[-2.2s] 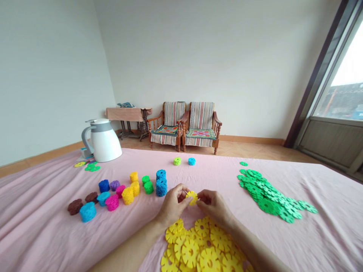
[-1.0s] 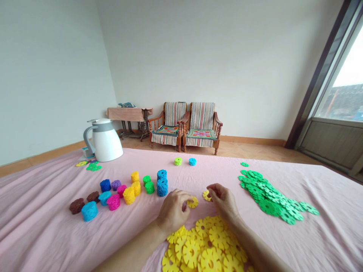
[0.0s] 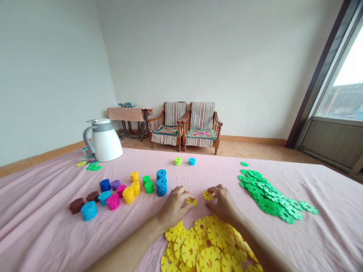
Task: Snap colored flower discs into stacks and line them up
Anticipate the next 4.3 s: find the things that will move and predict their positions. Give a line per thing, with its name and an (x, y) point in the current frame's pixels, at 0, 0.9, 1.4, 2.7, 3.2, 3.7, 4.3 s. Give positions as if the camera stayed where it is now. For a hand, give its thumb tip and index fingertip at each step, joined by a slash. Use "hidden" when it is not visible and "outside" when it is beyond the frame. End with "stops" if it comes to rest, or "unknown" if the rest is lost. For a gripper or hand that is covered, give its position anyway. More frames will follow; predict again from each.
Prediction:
yellow flower disc: (208, 196) (193, 199) (192, 200) (194, 198) (194, 198) hidden hidden
yellow flower disc: hidden hidden hidden (202, 225) (199, 218) (192, 199) (192, 200)
left hand: (194, 206)/(199, 201) (187, 208)/(192, 185) (188, 207)/(193, 185) (202, 239)/(207, 222) (198, 225)/(200, 213) (189, 204)/(194, 190) (193, 198)/(196, 189)
right hand: (209, 202)/(208, 193) (200, 198)/(197, 196) (202, 199)/(197, 198) (223, 200)/(217, 199) stops

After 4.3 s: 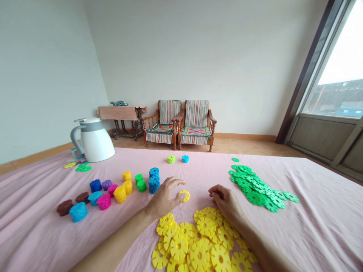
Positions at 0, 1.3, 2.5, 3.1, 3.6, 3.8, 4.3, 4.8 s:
yellow flower disc: (184, 196) (186, 187) (187, 184) (187, 184) (187, 184) (187, 184) (187, 184) hidden
pile of yellow flower discs: (200, 243) (200, 243) (202, 235) (204, 222) stops
yellow flower disc: hidden hidden hidden hidden (188, 212) (187, 211) (188, 209) (186, 181)
left hand: (185, 194)/(188, 185) (183, 194)/(194, 177) (196, 261)/(195, 212) (193, 233)/(193, 201) (186, 229)/(194, 207) (188, 225)/(191, 207) (188, 218)/(189, 208) (187, 183)/(186, 178)
right hand: (214, 194)/(209, 193) (213, 196)/(208, 196) (203, 258)/(195, 214) (208, 200)/(204, 188) (217, 186)/(215, 189) (217, 188)/(214, 188) (225, 177)/(221, 181) (224, 178)/(221, 184)

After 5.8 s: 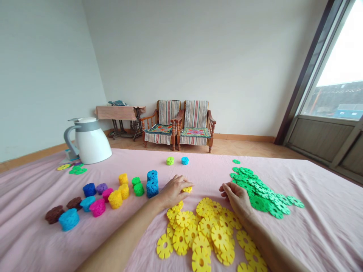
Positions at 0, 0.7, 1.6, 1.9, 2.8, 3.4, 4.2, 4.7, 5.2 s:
yellow flower disc: (178, 206) (178, 206) (178, 202) (183, 181) (186, 186) (187, 187) hidden hidden hidden
yellow flower disc: hidden hidden (184, 215) (184, 215) (184, 215) (184, 214) (186, 184) stops
left hand: (189, 194)/(197, 186) (171, 207)/(186, 202) (175, 208)/(183, 202) (180, 187)/(185, 179) (185, 193)/(187, 186) (181, 231)/(188, 212) (186, 191)/(184, 181) (186, 192)/(185, 183) (191, 192)/(190, 184)

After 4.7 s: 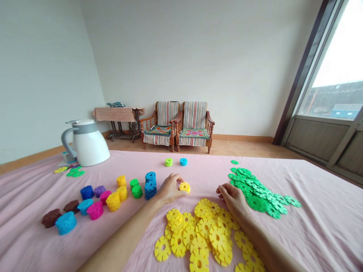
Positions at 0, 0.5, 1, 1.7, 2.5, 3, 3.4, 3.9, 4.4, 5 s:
yellow flower disc: hidden (201, 211) (200, 211) (184, 185) (185, 187) (185, 187) (185, 187) hidden hidden hidden
yellow flower disc: hidden hidden hidden hidden (173, 215) (174, 213) (183, 179) (185, 185) stops
left hand: (185, 193)/(184, 184) (189, 193)/(189, 185) (199, 225)/(205, 208) (187, 190)/(184, 182) (182, 204)/(184, 197) (170, 226)/(178, 211) (184, 185)/(184, 177) (186, 191)/(187, 182) (185, 194)/(189, 176) (185, 193)/(190, 174)

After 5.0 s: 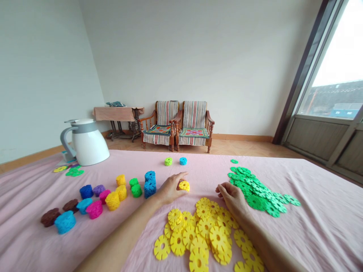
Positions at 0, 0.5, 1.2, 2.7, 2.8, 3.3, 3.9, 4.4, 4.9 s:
yellow flower disc: hidden hidden hidden (199, 213) (199, 213) (198, 215) (184, 182) stops
left hand: (185, 193)/(189, 173) (185, 193)/(189, 174) (184, 192)/(184, 173) (198, 226)/(204, 210) (198, 226)/(203, 210) (197, 231)/(201, 211) (184, 188)/(185, 178) (185, 190)/(186, 178) (200, 217)/(211, 202)

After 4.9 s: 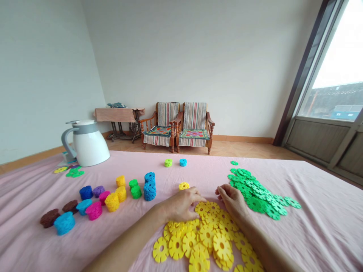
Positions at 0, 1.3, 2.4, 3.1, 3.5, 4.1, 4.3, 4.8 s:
yellow flower disc: (201, 209) (183, 185) (184, 186) hidden hidden hidden hidden hidden
yellow flower disc: hidden (205, 205) (204, 206) (197, 195) (183, 183) stops
left hand: (199, 219)/(211, 204) (182, 190)/(187, 180) (204, 216)/(213, 201) (194, 202)/(199, 193) (181, 188)/(183, 180) (185, 187)/(186, 182) (183, 220)/(188, 214) (166, 221)/(184, 216)

